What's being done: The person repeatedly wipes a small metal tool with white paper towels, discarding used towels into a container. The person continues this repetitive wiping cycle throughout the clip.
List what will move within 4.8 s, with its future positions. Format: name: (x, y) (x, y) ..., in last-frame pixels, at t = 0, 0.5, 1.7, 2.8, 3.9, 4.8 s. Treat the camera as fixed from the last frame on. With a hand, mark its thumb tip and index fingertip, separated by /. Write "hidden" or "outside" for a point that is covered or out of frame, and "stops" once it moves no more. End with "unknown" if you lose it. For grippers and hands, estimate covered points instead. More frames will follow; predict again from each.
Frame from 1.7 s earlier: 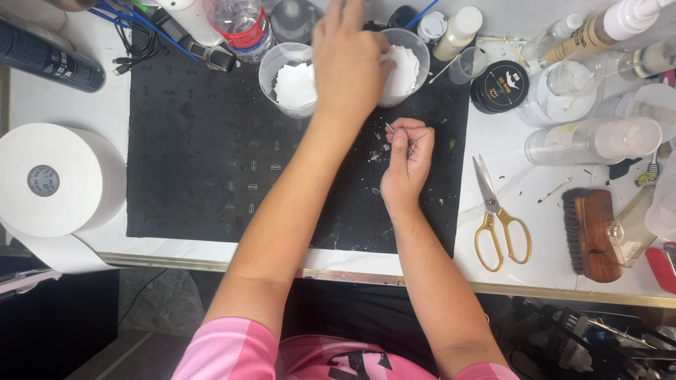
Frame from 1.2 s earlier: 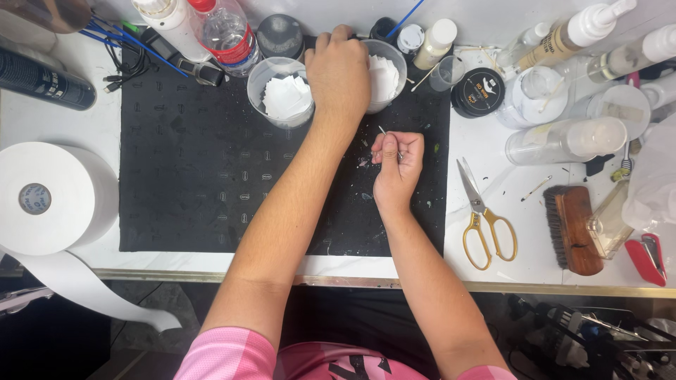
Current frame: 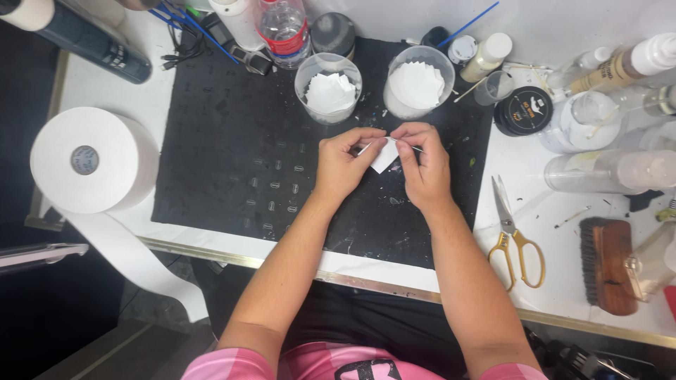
small thin metal tool: (410, 147) (411, 148) (407, 150) (432, 138) (422, 144) (419, 146)
white paper towel square: (383, 155) (383, 155) (387, 141) hidden hidden hidden
left hand: (381, 141)/(382, 131) (381, 139)/(382, 133) (389, 144)/(386, 137) (418, 85)/(416, 76) (399, 145)/(376, 131) (394, 135)/(391, 129)
right hand: (399, 140)/(403, 140) (399, 142)/(404, 141) (397, 141)/(400, 142) (425, 130)/(427, 135) (413, 139)/(416, 139) (409, 138)/(411, 136)

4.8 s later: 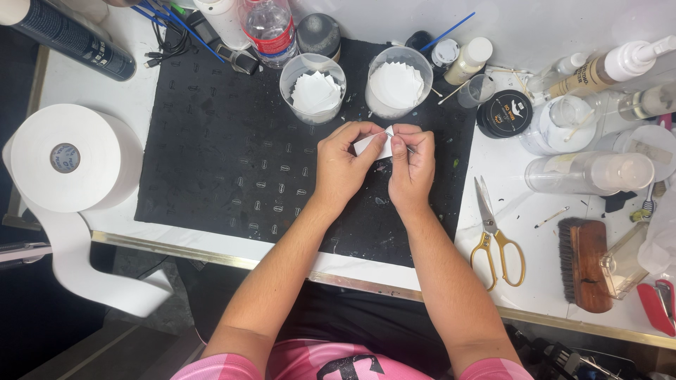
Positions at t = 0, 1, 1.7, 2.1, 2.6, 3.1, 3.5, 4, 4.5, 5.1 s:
small thin metal tool: (408, 148) (412, 155) (412, 149) (417, 148) (421, 147) (433, 148) (420, 150) (413, 150) stops
white paper towel square: (375, 145) (396, 139) (313, 88) hidden hidden hidden hidden hidden hidden hidden
white paper towel square: hidden hidden hidden hidden hidden (413, 96) (389, 151) (382, 147) (389, 142) (376, 132)
left hand: (382, 137)/(379, 131) (393, 146)/(392, 137) (324, 82)/(315, 75) (404, 89)/(406, 77) (397, 85)/(402, 79) (409, 98)/(403, 92) (386, 139)/(388, 129) (385, 139)/(385, 127) (391, 142)/(388, 136) (364, 126)/(363, 119)
right hand: (397, 140)/(400, 138) (402, 142)/(407, 145) (405, 141)/(408, 143) (411, 140)/(414, 144) (416, 139)/(419, 142) (428, 140)/(429, 140) (409, 139)/(412, 140) (400, 140)/(402, 140) (402, 141)/(404, 143) (405, 141)/(407, 142)

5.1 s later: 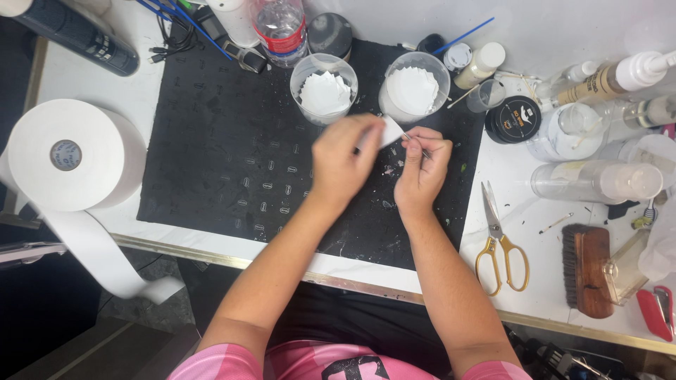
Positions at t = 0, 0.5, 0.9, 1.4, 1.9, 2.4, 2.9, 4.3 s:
small thin metal tool: (420, 149) hidden hidden hidden (390, 140) (399, 159) (402, 161) (396, 164)
white paper towel square: hidden hidden hidden hidden (330, 167) (351, 168) (356, 167) (341, 162)
left hand: (377, 126)/(375, 119) (362, 73)/(356, 66) (413, 74)/(408, 75) (453, 81)/(450, 69) (343, 165)/(332, 164) (364, 163)/(343, 157) (356, 156)/(339, 141) (316, 165)/(300, 137)
right hand: (415, 141)/(417, 141) (435, 129)/(425, 138) (424, 120)/(413, 138) (435, 122)/(423, 135) (393, 142)/(391, 142) (372, 160)/(396, 161) (376, 163)/(401, 165) (371, 163)/(393, 170)

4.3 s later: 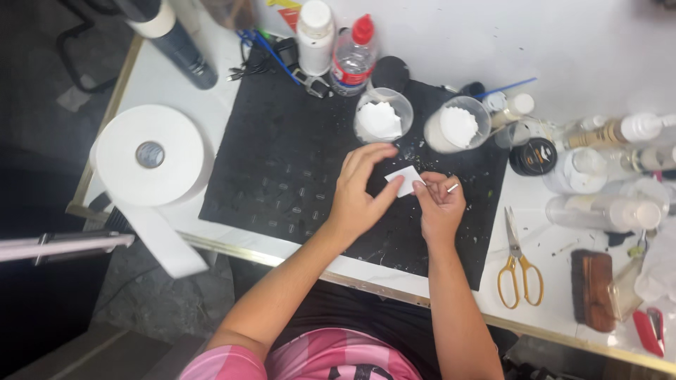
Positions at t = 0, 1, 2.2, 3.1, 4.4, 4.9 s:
small thin metal tool: (441, 190) (420, 184) (425, 188) (427, 180) (439, 187) (435, 182)
white paper towel square: (404, 180) (402, 173) (404, 180) (391, 115) hidden hidden
white paper towel square: hidden hidden hidden hidden (475, 122) (404, 174)
left hand: (398, 178)/(393, 153) (400, 167)/(402, 160) (407, 174)/(405, 167) (388, 113)/(381, 108) (468, 126)/(464, 115) (410, 173)/(406, 160)
right hand: (418, 187)/(439, 195) (414, 181)/(414, 183) (413, 175)/(416, 179) (423, 174)/(424, 178) (432, 175)/(431, 180) (435, 176)/(434, 179)

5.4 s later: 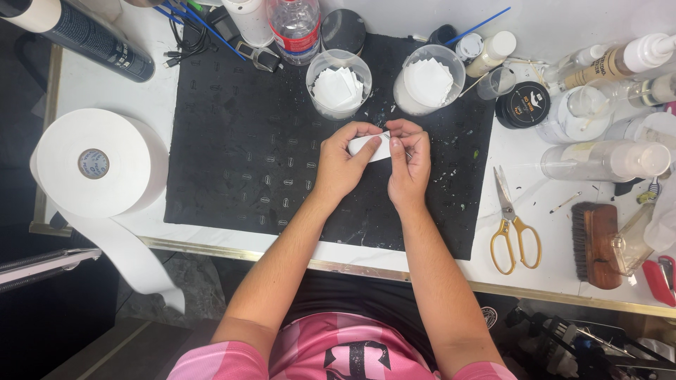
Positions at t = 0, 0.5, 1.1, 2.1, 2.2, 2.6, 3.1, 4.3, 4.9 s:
white paper towel square: hidden hidden hidden hidden hidden (442, 68) (383, 144) (397, 133) (334, 97)
left hand: (379, 139)/(378, 131) (381, 138)/(378, 132) (379, 136)/(378, 125) (425, 65)/(420, 61) (421, 67)/(416, 62) (431, 72)/(430, 62) (386, 140)/(382, 128) (396, 141)/(394, 132) (333, 88)/(328, 83)

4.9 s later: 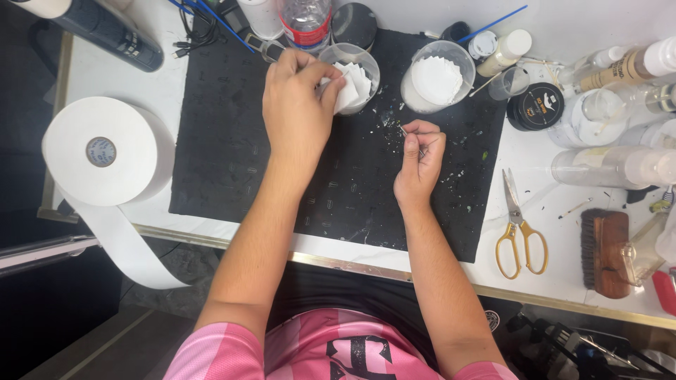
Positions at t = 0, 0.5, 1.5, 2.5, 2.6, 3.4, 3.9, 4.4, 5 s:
small thin metal tool: (410, 137) (409, 143) (395, 143) (388, 149) stops
clear plastic cup of paper squares: (348, 78) (344, 78) (343, 103) (343, 95) (343, 95) (336, 81) (333, 90) (330, 84) (328, 80)
left hand: (340, 83)/(335, 78) (322, 81)/(314, 68) (313, 72)/(306, 36) (351, 98)/(351, 95) (353, 99)/(353, 96) (342, 89)/(342, 79) (336, 93)/(338, 89) (335, 94)/(334, 86) (333, 86)/(330, 75)
right hand: (411, 136)/(413, 139) (407, 137)/(409, 141) (396, 143)/(396, 144) (384, 146)/(386, 147) (384, 146)/(386, 147) stops

